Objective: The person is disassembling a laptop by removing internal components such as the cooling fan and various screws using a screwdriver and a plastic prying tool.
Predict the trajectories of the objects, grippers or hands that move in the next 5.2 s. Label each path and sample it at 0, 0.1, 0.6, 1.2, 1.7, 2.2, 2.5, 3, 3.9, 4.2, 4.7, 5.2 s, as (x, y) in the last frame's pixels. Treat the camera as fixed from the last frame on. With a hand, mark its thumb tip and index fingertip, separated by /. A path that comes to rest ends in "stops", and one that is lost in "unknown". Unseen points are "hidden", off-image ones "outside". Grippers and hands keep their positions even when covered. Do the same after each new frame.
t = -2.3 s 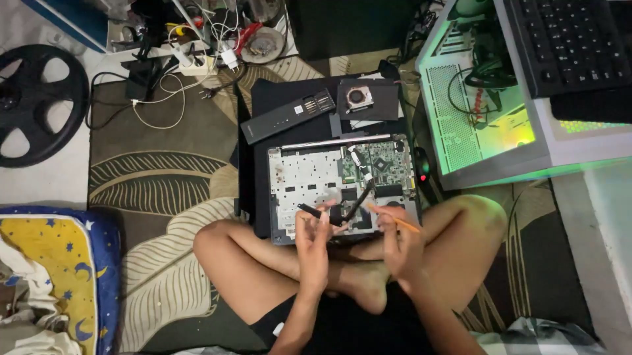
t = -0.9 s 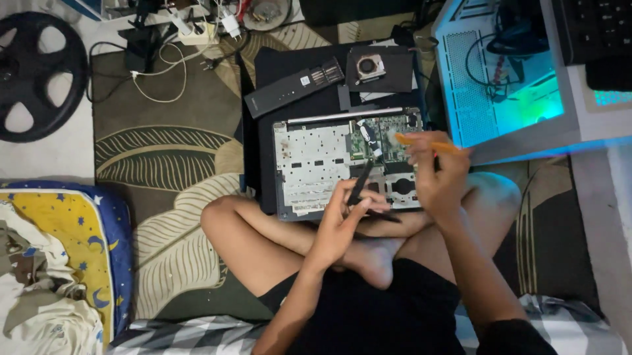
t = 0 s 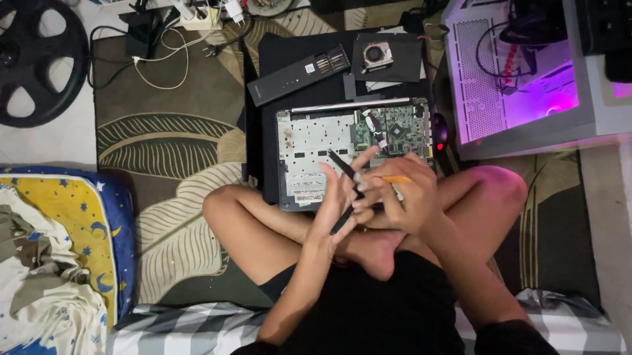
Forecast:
small orange-handled brush: (391, 179) (396, 181) (366, 202) (387, 179) (414, 156) (399, 179) (491, 107) (431, 58) (387, 126) (313, 169) (278, 153) (276, 139)
black angled laptop bracket: (354, 187) (350, 183) (347, 162) (346, 157) (346, 161) (356, 173) (432, 87) (396, 39) (371, 70) stops
left hand: (315, 163)/(372, 149) (330, 157)/(369, 148) (322, 152)/(351, 155) (327, 150)/(350, 129) (330, 156)/(355, 140) (335, 170)/(365, 150) (402, 228)/(411, 218) (315, 101)/(319, 98) (297, 167)/(295, 152) (307, 211)/(275, 179) (308, 213)/(268, 181) (309, 215)/(262, 183)
right hand: (372, 177)/(365, 181) (380, 176)/(369, 174) (358, 203)/(358, 212) (379, 171)/(365, 167) (409, 150)/(393, 153) (367, 204)/(397, 204) (428, 107)/(448, 122) (404, 65)/(423, 78) (377, 129)/(372, 133) (311, 171)/(318, 179) (280, 157)/(283, 165) (277, 143)/(274, 147)

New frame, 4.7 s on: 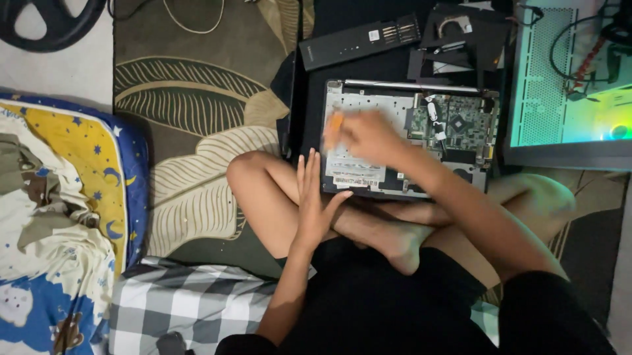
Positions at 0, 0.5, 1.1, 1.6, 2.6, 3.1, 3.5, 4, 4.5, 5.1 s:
small orange-handled brush: (335, 126) (334, 111) (400, 123) (409, 213) (518, 201) (428, 173) (413, 157) (401, 147) (336, 178) (393, 156)
right hand: (337, 131)/(337, 140) (336, 115)/(330, 118) (395, 128)/(394, 138) (390, 208)/(396, 208) (498, 200)/(501, 205) (414, 168)/(408, 173) (405, 159)/(397, 159) (394, 150)/(383, 155) (330, 174)/(328, 179) (375, 201)/(377, 150)

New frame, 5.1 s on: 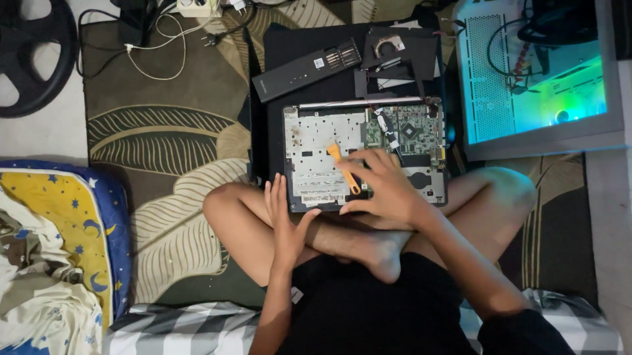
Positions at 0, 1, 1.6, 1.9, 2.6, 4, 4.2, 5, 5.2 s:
black and white ribbon cable: (386, 128) (378, 157) (402, 116) (407, 107) stops
left hand: (320, 210)/(283, 176) (312, 215)/(283, 202) (355, 258)/(364, 255) (359, 256)/(374, 254) (356, 256)/(369, 258) (347, 160)/(332, 144) stops
right hand: (341, 212)/(335, 164) (391, 168)/(390, 150) (383, 139)/(421, 96) (389, 122)/(430, 85) (390, 117)/(435, 88) (391, 114)/(436, 86) (392, 113)/(438, 86) (391, 115)/(433, 91) (392, 115)/(434, 91)

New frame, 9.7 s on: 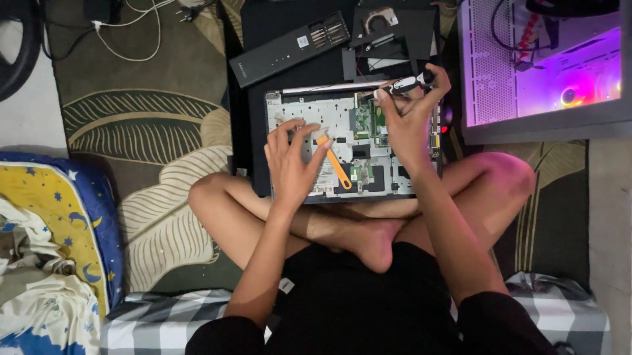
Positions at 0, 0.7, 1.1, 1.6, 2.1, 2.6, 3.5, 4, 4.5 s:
small orange-handled brush: (334, 162) (334, 164) (324, 155) (390, 160) (432, 164) (431, 171) (450, 172) (392, 106) (389, 97)
black angled laptop bracket: (384, 39) (384, 39) (384, 39) (384, 39) (384, 39) (409, 31) (388, 32) stops
black and white ribbon cable: (405, 84) (380, 148) (364, 156) stops
left hand: (330, 144)/(316, 127) (328, 141)/(321, 134) (306, 138)/(303, 135) (361, 133)/(365, 125) (389, 85)/(393, 84) (444, 7)/outside (382, 82)/(396, 65) (331, 138)/(330, 113) (331, 138)/(329, 112)
right hand: (383, 98)/(426, 68) (374, 172)/(382, 118) (363, 170)/(361, 139) (401, 179)/(392, 165) (442, 192)/(436, 178) (438, 193)/(432, 178) (476, 170)/(456, 167) (403, 99)/(385, 101) (404, 97)/(385, 92)

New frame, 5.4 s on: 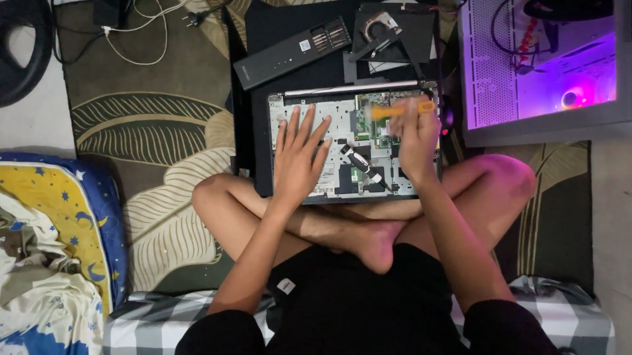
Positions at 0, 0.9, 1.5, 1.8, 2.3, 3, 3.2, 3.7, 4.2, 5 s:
small orange-handled brush: (399, 109) (405, 118) (406, 118) (405, 108) (423, 105) (417, 112) (414, 112) (419, 101) (477, 96) (473, 170)
right hand: (414, 102)/(393, 108) (422, 103)/(399, 116) (422, 105)/(402, 117) (417, 92)/(400, 109) (432, 90)/(418, 108) (416, 98)/(414, 117) (413, 100)/(411, 112) (417, 91)/(414, 102) (480, 90)/(474, 104) (475, 166)/(467, 169)

